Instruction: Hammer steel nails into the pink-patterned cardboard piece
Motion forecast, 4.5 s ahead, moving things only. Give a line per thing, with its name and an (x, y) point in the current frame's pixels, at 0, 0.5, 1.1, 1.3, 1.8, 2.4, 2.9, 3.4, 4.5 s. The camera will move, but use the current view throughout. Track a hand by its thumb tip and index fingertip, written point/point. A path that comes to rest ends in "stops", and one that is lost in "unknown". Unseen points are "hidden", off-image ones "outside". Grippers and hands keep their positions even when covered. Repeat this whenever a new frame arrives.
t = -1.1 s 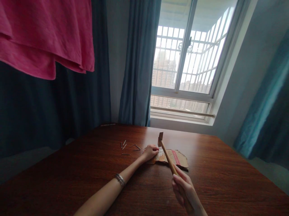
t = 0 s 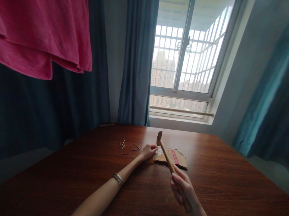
wooden-handled hammer: (169, 163) (169, 162) (169, 162) (169, 162) (169, 162) (169, 162) (172, 162) (187, 162) (192, 164)
left hand: (158, 149)/(158, 150) (158, 149)/(159, 150) (158, 149)/(159, 150) (158, 149)/(159, 151) (158, 149)/(159, 151) (158, 149)/(159, 151) (157, 150)/(159, 151) (152, 147)/(156, 146) (159, 163)/(158, 149)
right hand: (174, 172)/(171, 162) (173, 172)/(171, 163) (173, 172)/(171, 162) (173, 172)/(171, 163) (173, 172)/(171, 162) (173, 172)/(171, 163) (174, 171)/(173, 161) (185, 166)/(186, 158) (194, 170)/(193, 164)

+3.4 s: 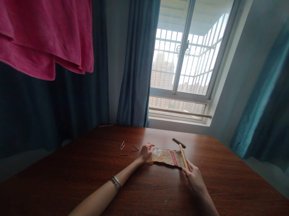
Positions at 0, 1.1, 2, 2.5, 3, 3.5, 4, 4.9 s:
wooden-handled hammer: (186, 163) (191, 164) stops
steel nail: (123, 143) (123, 143) (122, 144) (122, 145) (133, 137) (162, 146) (163, 144) (158, 150)
left hand: (152, 148)/(156, 147) (158, 163)/(157, 150) (124, 142)/(123, 141) (123, 148)/(120, 147) (137, 135)/(136, 137) (161, 149)/(160, 149) (155, 141)/(157, 140) (157, 149)/(158, 147)
right hand: (184, 166)/(185, 159) (192, 171)/(191, 165) (192, 171)/(193, 173) (191, 171)/(193, 169) (183, 159)/(180, 156) (164, 147)/(162, 146) (163, 145)/(162, 146) (160, 151)/(158, 151)

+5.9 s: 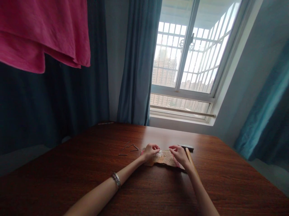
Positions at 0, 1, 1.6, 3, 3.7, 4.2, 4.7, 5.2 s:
wooden-handled hammer: (192, 163) (194, 165) (175, 159) stops
right hand: (171, 149)/(169, 149) (191, 161)/(191, 166) (177, 160)/(171, 161) stops

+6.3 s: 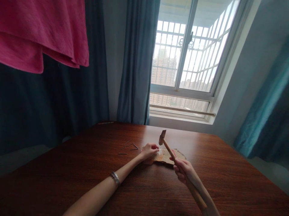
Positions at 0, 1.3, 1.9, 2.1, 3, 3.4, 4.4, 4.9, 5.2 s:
wooden-handled hammer: (174, 158) (185, 159) (196, 165) (194, 164) (194, 166) (194, 166) (196, 170) stops
steel nail: hidden hidden hidden hidden hidden (126, 143) (171, 158) (172, 161) (172, 159)
left hand: (159, 150)/(159, 150) (160, 150)/(159, 149) (157, 147)/(157, 140) (148, 132)/(148, 134) unknown
right hand: (176, 158)/(170, 159) (181, 159)/(181, 163) (194, 164)/(193, 164) (193, 164)/(192, 165) (193, 167)/(194, 167) (193, 167)/(195, 169) (175, 162)/(171, 163) (174, 162)/(172, 162) (175, 159)/(173, 160)

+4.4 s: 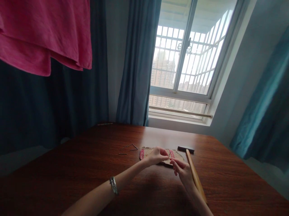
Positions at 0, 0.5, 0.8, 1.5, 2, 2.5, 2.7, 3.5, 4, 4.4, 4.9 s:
wooden-handled hammer: (193, 170) (193, 170) (193, 170) (193, 170) (193, 170) (193, 170) (193, 170) (192, 165) (184, 159) (175, 154) (174, 157)
steel nail: (169, 157) (171, 160) (171, 158) (160, 149) stops
left hand: (169, 158)/(169, 159) (170, 162)/(171, 164) (170, 159)/(170, 160) (153, 148)/(156, 144) (157, 149)/(158, 146) (159, 149)/(159, 148) stops
right hand: (173, 161)/(170, 162) (172, 161)/(170, 162) (174, 158)/(171, 159) (162, 148)/(160, 148) (161, 150)/(158, 150) (160, 150)/(158, 151) (160, 151)/(158, 151) (190, 164)/(193, 163) unknown

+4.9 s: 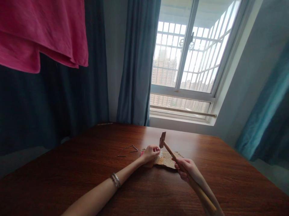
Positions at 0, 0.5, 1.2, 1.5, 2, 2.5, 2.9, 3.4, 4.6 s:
wooden-handled hammer: (177, 161) (176, 161) (176, 161) (177, 161) (176, 162) (176, 161) (175, 162) (175, 161) (189, 163)
right hand: (177, 158)/(172, 160) (176, 158)/(172, 160) (176, 158)/(171, 161) (177, 157)/(173, 160) (176, 158)/(172, 161) (176, 158)/(172, 162) (175, 159)/(171, 163) (175, 158)/(170, 161) (185, 160)/(184, 162)

